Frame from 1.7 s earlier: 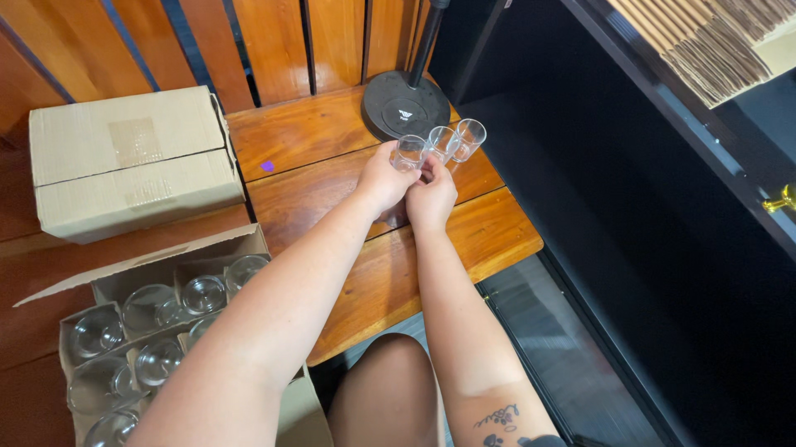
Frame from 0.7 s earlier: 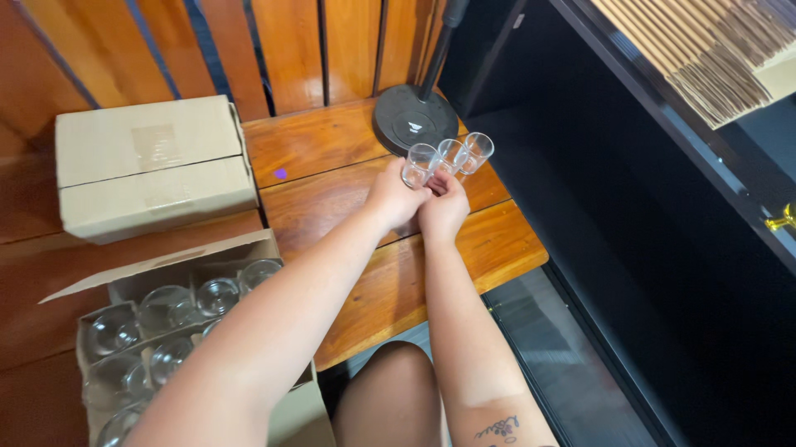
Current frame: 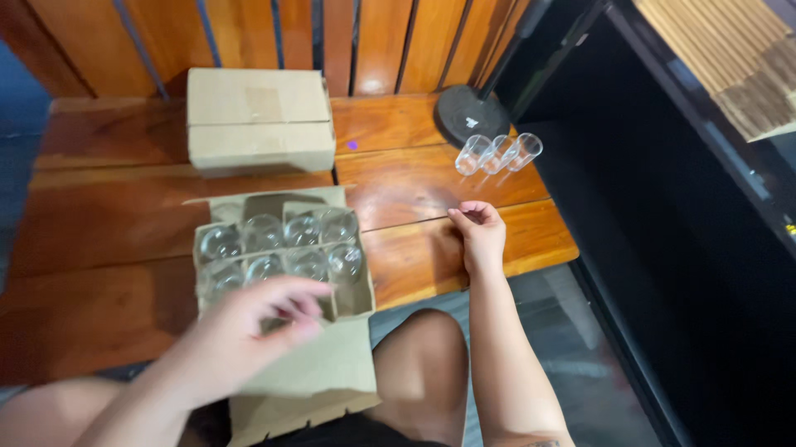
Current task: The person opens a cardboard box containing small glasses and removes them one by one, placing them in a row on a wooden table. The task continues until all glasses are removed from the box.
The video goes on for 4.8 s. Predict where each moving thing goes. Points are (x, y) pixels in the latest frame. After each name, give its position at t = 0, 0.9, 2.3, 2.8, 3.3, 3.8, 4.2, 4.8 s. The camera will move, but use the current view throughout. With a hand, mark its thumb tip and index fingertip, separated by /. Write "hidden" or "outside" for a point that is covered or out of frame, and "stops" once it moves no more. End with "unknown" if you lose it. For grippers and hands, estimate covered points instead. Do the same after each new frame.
small clear glass: (225, 320) (225, 320) (225, 320) (227, 319) (221, 317) (221, 307) (273, 301) (374, 260)
left hand: (314, 327)/(332, 292) (205, 345)/(206, 314) (213, 342)/(210, 309) (215, 339)/(209, 308) (214, 334)/(205, 299) (227, 325)/(216, 282) (282, 318)/(251, 259) (391, 290)/(362, 253)
right hand: (451, 211)/(464, 208) (252, 331)/(232, 305) (239, 343)/(239, 305) (239, 340)/(240, 304) (233, 341)/(240, 295) (230, 336)/(244, 276) (271, 332)/(299, 271) (355, 286)/(406, 259)

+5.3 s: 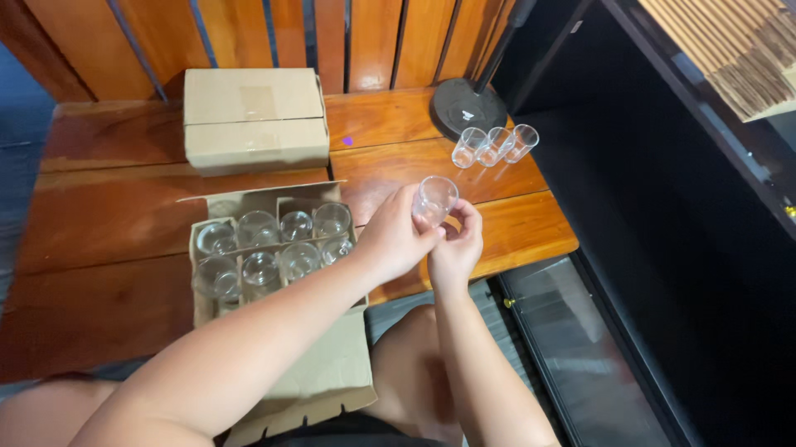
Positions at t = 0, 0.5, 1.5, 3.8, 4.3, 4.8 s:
small clear glass: (434, 202) (440, 161) (445, 149) stops
left hand: (442, 235)/(424, 190) (446, 187)/(429, 167) (454, 171)/(433, 144) outside (325, 292)/(326, 281) (327, 281)/(321, 244)
right hand: (416, 216)/(457, 201) (435, 182)/(453, 162) (438, 166)/(457, 155) (337, 269)/(357, 231) stops

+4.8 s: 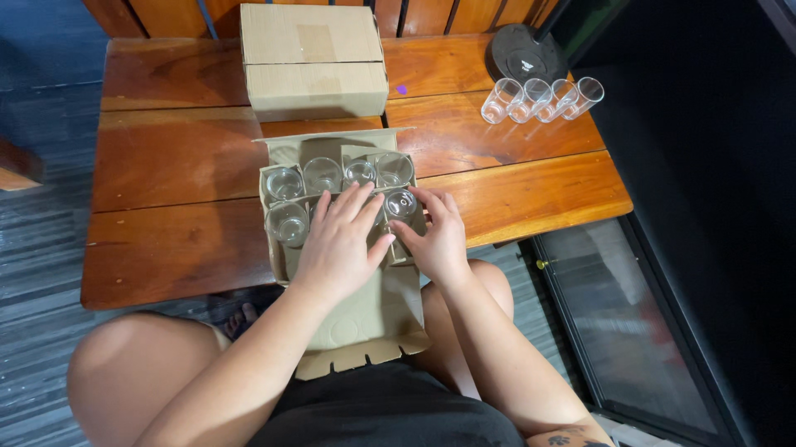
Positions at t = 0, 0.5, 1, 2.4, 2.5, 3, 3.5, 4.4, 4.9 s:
small clear glass: (399, 205) (399, 206) (400, 205) (433, 210) (448, 207) (483, 196) (487, 163) (477, 107) (477, 103)
left hand: (388, 235)/(382, 198) (389, 238)/(385, 200) (389, 240)/(385, 200) (405, 212)/(413, 195) (420, 214)/(416, 187) (477, 200)/(477, 212) (502, 181)/(472, 160) (491, 131)/(468, 108) (490, 128)/(462, 100)
right hand: (392, 226)/(413, 189) (392, 227)/(412, 190) (393, 226)/(413, 190) (418, 226)/(451, 193) (429, 224)/(467, 194) (471, 222)/(520, 191) (481, 182)/(512, 163) (476, 131)/(483, 110) (480, 124)/(485, 107)

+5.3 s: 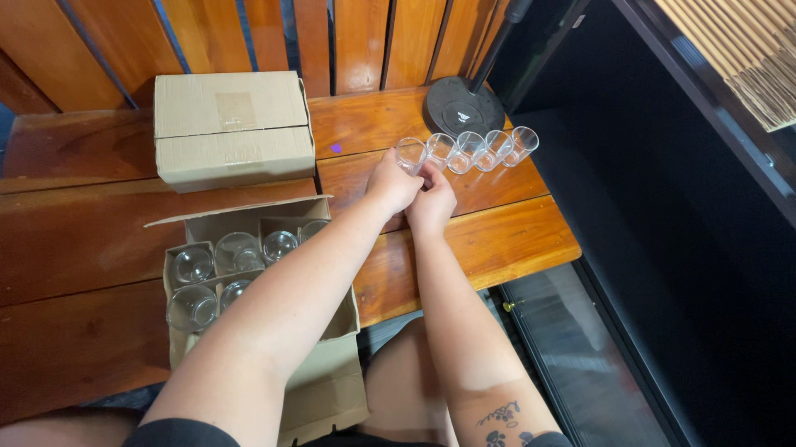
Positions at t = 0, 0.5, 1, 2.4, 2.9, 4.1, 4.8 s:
left hand: (422, 182)/(394, 152) (413, 240)/(407, 215) (249, 288)/(259, 272) (272, 307)/(262, 276) (271, 308)/(265, 277) (275, 309)/(262, 276) (279, 309)/(267, 274)
right hand: (416, 179)/(422, 163) (410, 208)/(420, 199) (325, 287)/(329, 264) (295, 313)/(303, 268) (294, 312)/(303, 265) (295, 313)/(305, 265) (296, 315)/(311, 269)

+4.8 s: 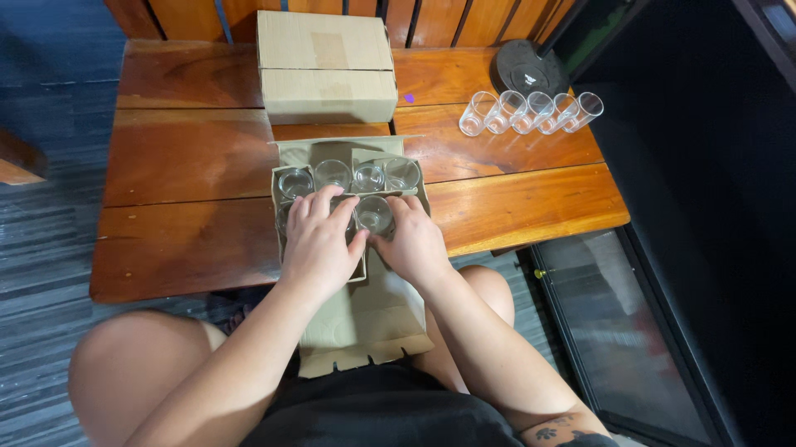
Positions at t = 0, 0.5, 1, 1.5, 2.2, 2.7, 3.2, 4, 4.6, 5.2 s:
small clear glass: (373, 216) (378, 217) (423, 198) (483, 166) (457, 122) (455, 112) (455, 109) hidden hidden hidden
left hand: (363, 233)/(354, 201) (366, 237)/(361, 199) (422, 220)/(415, 170) (484, 188)/(468, 147) (467, 138)/(442, 112) (461, 125)/(438, 102) (462, 124)/(436, 99) (386, 237)/(391, 230) (335, 224)/(330, 203) (345, 230)/(330, 202)
right hand: (373, 243)/(387, 204) (379, 241)/(393, 204) (413, 218)/(437, 183) (468, 183)/(497, 158) (456, 139)/(471, 122) (454, 132)/(466, 120) (456, 127)/(459, 117) (442, 176)/(447, 167) (350, 236)/(355, 203) (350, 241)/(350, 201)

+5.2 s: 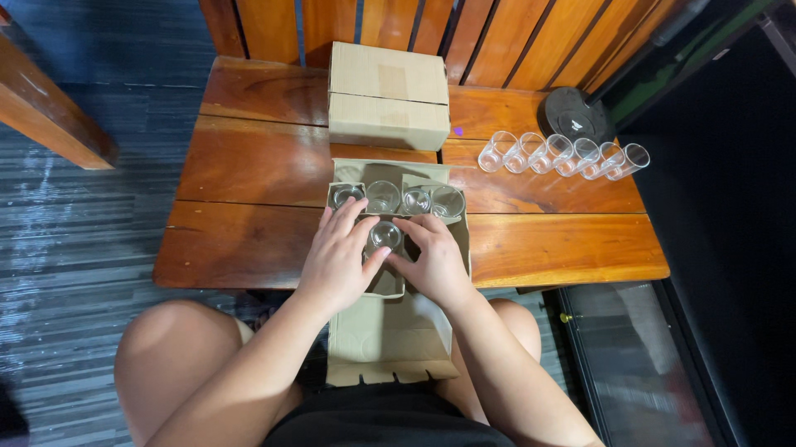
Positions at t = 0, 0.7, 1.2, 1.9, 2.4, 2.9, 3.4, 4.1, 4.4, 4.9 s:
small clear glass: (384, 236) (386, 236) (385, 236) (385, 235) (387, 236) (390, 234) (446, 230) (585, 221) (614, 222) (630, 210)
left hand: (388, 249)/(376, 221) (388, 248)/(377, 220) (388, 248)/(376, 220) (389, 248)/(377, 220) (379, 238)/(376, 220) (371, 235)/(377, 219) (434, 236)/(420, 210) (596, 226)/(578, 242) (616, 242)/(598, 214) (619, 215)/(617, 201)
right hand: (390, 260)/(395, 222) (392, 258)/(397, 222) (391, 257)/(397, 221) (390, 255)/(398, 221) (386, 257)/(399, 223) (385, 255)/(403, 219) (433, 251)/(458, 218) (574, 241)/(617, 227) (595, 231)/(633, 226) (607, 211)/(641, 207)

